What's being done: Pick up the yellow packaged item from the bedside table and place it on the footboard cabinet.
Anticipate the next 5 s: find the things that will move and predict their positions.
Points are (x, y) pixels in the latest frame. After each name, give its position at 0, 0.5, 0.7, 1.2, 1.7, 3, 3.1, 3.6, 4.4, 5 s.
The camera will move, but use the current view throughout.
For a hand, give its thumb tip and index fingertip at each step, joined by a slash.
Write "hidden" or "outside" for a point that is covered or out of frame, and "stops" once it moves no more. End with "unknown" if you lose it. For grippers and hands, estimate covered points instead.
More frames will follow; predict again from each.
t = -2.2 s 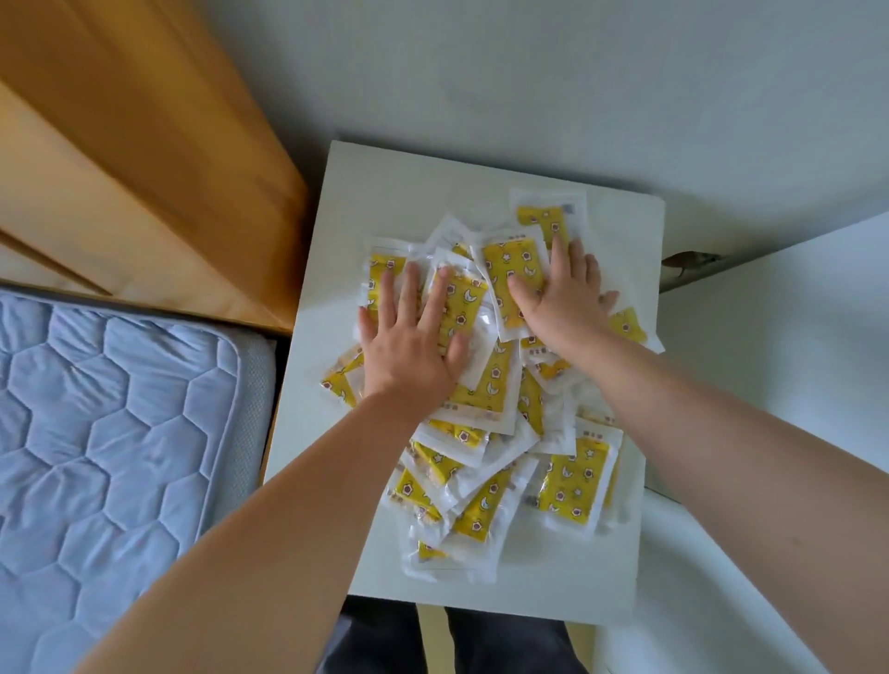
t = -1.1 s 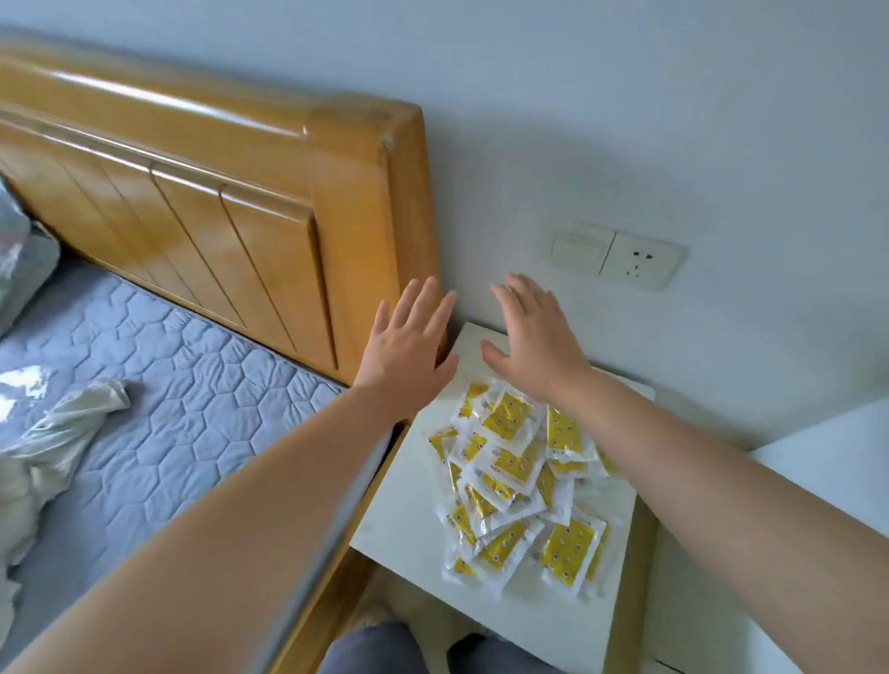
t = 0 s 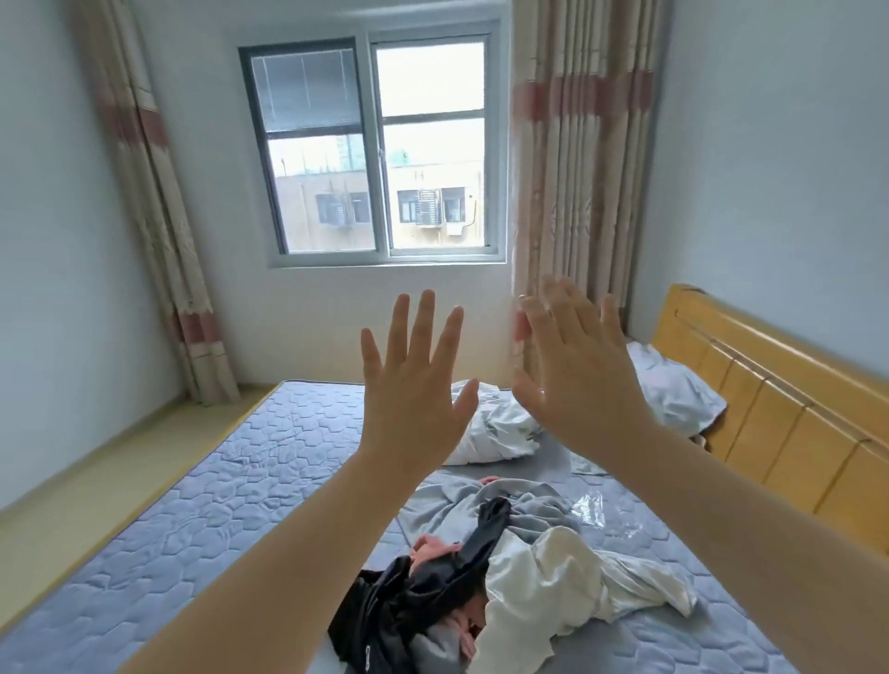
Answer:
left hand: (472, 376)/(452, 312) (171, 361)/(155, 304) (19, 360)/(11, 310) outside outside outside outside (26, 284)/(28, 264) (179, 265)/(188, 255) (273, 259)/(277, 247)
right hand: (519, 368)/(533, 301) (223, 354)/(225, 298) (78, 350)/(84, 296) outside outside outside outside (38, 283)/(45, 267) (182, 264)/(194, 259) (275, 258)/(285, 254)

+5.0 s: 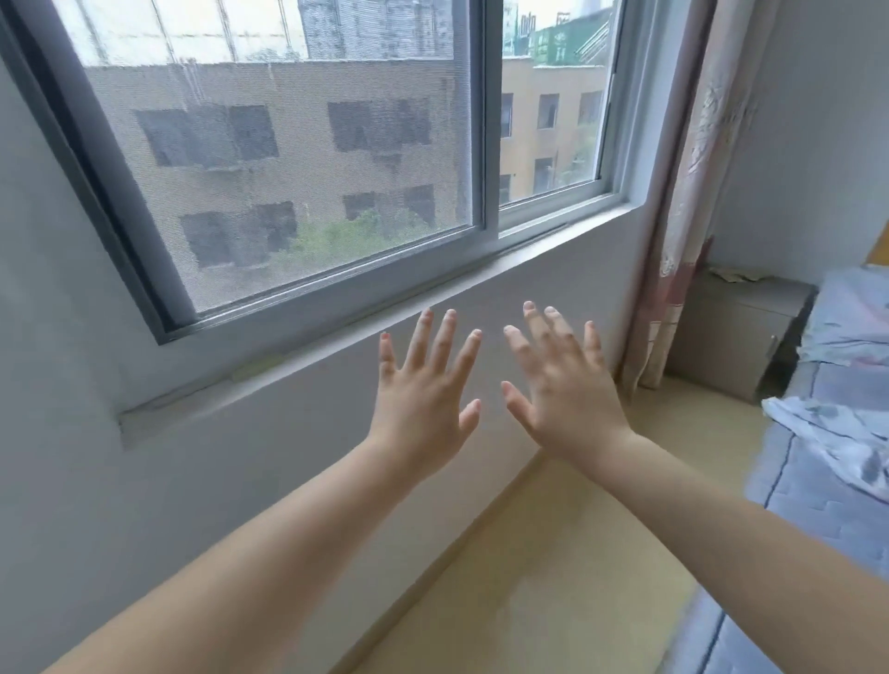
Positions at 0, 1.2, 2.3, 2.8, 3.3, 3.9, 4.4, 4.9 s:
left hand: (481, 392)/(474, 319) (708, 235)/(716, 211) (780, 234)/(778, 223) (738, 273)/(731, 268) (728, 282)/(723, 279) stops
right hand: (505, 385)/(515, 339) (724, 232)/(738, 230) (801, 232)/(808, 228) (764, 270)/(768, 269) (742, 276)/(743, 272) (753, 281)/(744, 273) (750, 279)/(750, 279) (756, 283)/(754, 279)

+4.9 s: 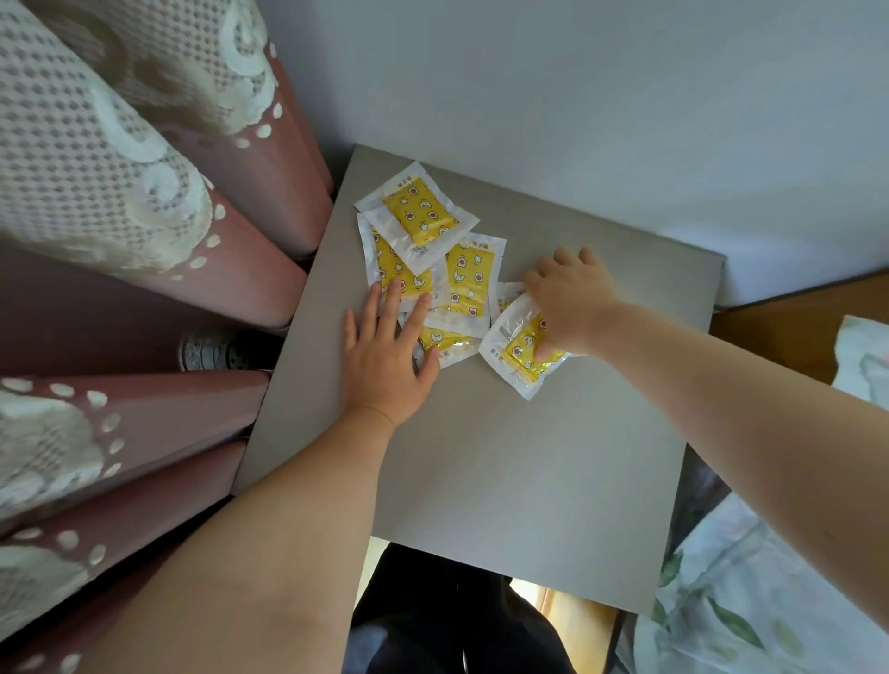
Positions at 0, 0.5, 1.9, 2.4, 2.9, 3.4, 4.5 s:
fanned bunch of yellow packets: (426, 268) (426, 268) (445, 306) (444, 310) (454, 335) (453, 334) (473, 348)
small stack of yellow packets: (531, 342) (557, 332) (547, 340) (546, 341) (545, 338) (546, 340) (604, 364)
left hand: (431, 344)/(421, 295) (431, 345)/(420, 296) (461, 227)/(449, 178) (450, 224)/(432, 211) (468, 327)/(421, 294) (467, 328)/(411, 286) (502, 344)/(471, 313)
right hand: (534, 355)/(529, 290) (551, 325)/(581, 271) (531, 329)/(551, 328) (534, 324)/(553, 327) (531, 324)/(550, 322) (532, 325)/(549, 325) (598, 346)/(613, 362)

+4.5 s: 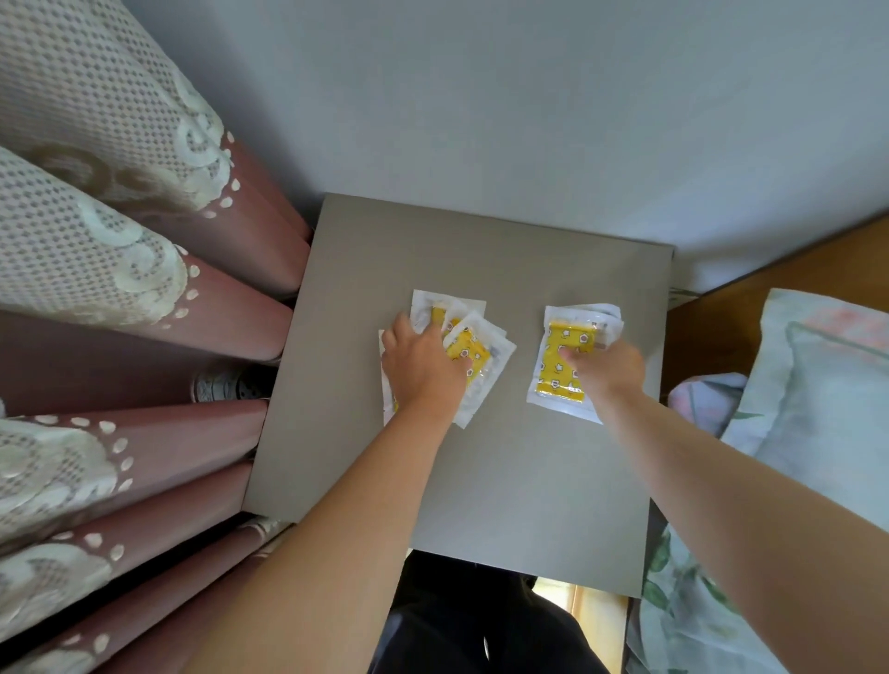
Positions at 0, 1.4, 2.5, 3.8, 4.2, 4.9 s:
fanned bunch of yellow packets: (447, 359) (445, 372) (365, 420) outside outside outside
small stack of yellow packets: (571, 360) (575, 370) (456, 395) outside outside hidden
left hand: (469, 352)/(440, 327) (461, 384)/(447, 373) (378, 420)/(359, 423) outside outside unknown
right hand: (560, 344)/(577, 357) (556, 359)/(578, 364) (443, 388)/(491, 359) outside outside unknown

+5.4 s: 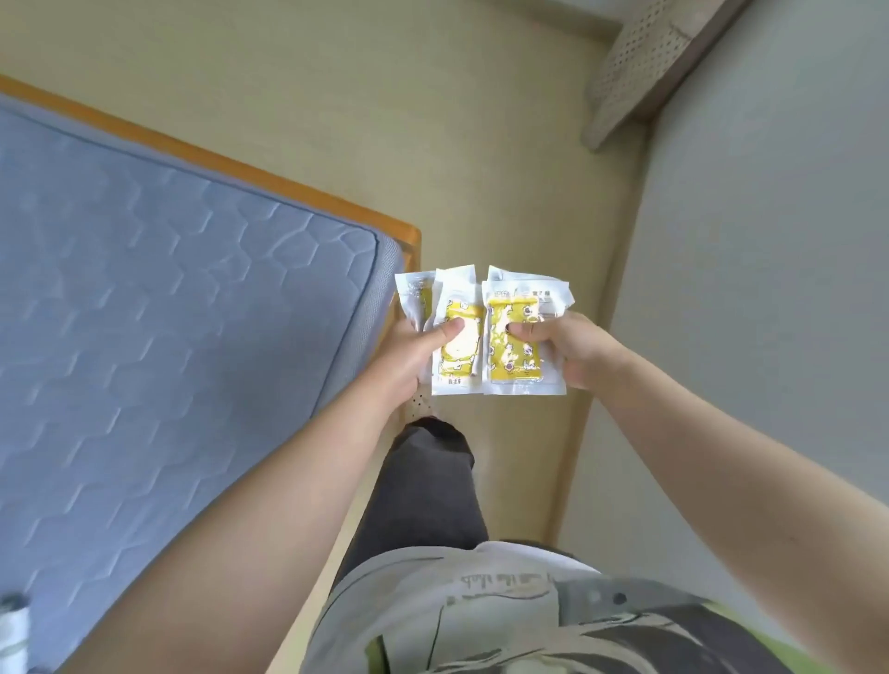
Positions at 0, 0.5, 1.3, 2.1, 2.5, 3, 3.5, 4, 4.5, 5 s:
fanned bunch of yellow packets: (447, 331) (487, 108) outside outside outside outside outside outside outside outside
small stack of yellow packets: (521, 335) (555, 105) outside outside outside outside outside outside outside outside
left hand: (463, 326)/(458, 314) (501, 104)/(489, 102) outside outside outside outside outside outside outside outside
right hand: (507, 335)/(502, 321) (540, 110)/(540, 105) outside outside outside outside outside outside outside outside

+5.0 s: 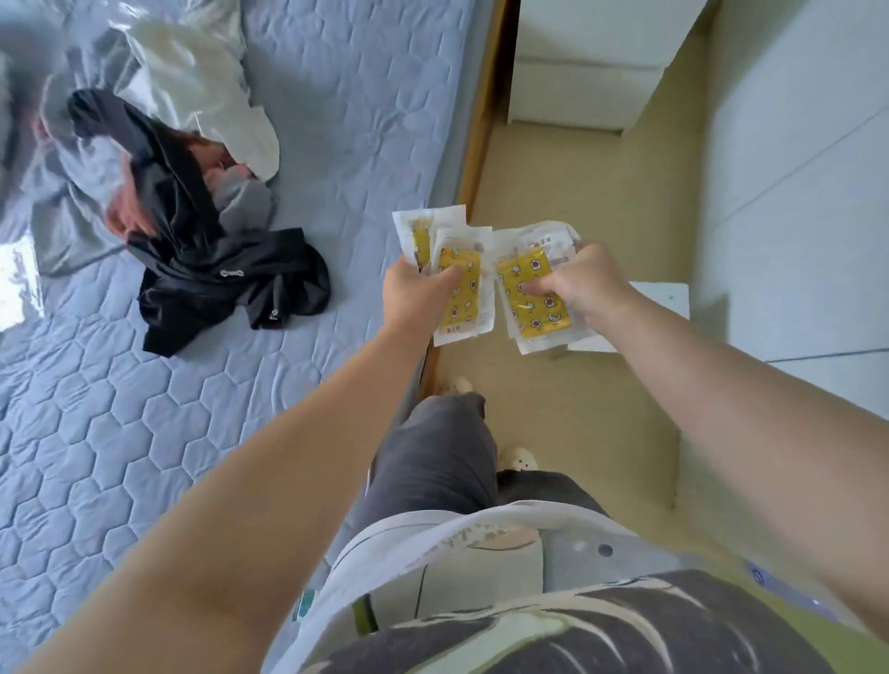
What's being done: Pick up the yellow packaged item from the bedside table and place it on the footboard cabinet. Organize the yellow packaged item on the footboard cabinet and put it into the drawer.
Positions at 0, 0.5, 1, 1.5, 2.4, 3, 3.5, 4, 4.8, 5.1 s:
fanned bunch of yellow packets: (449, 278) outside outside outside outside outside outside stops
small stack of yellow packets: (538, 288) outside outside outside outside outside outside stops
left hand: (459, 265)/(457, 254) outside outside outside outside outside outside outside (591, 8)/outside outside
right hand: (513, 290)/(537, 267) outside outside outside outside outside outside outside outside outside

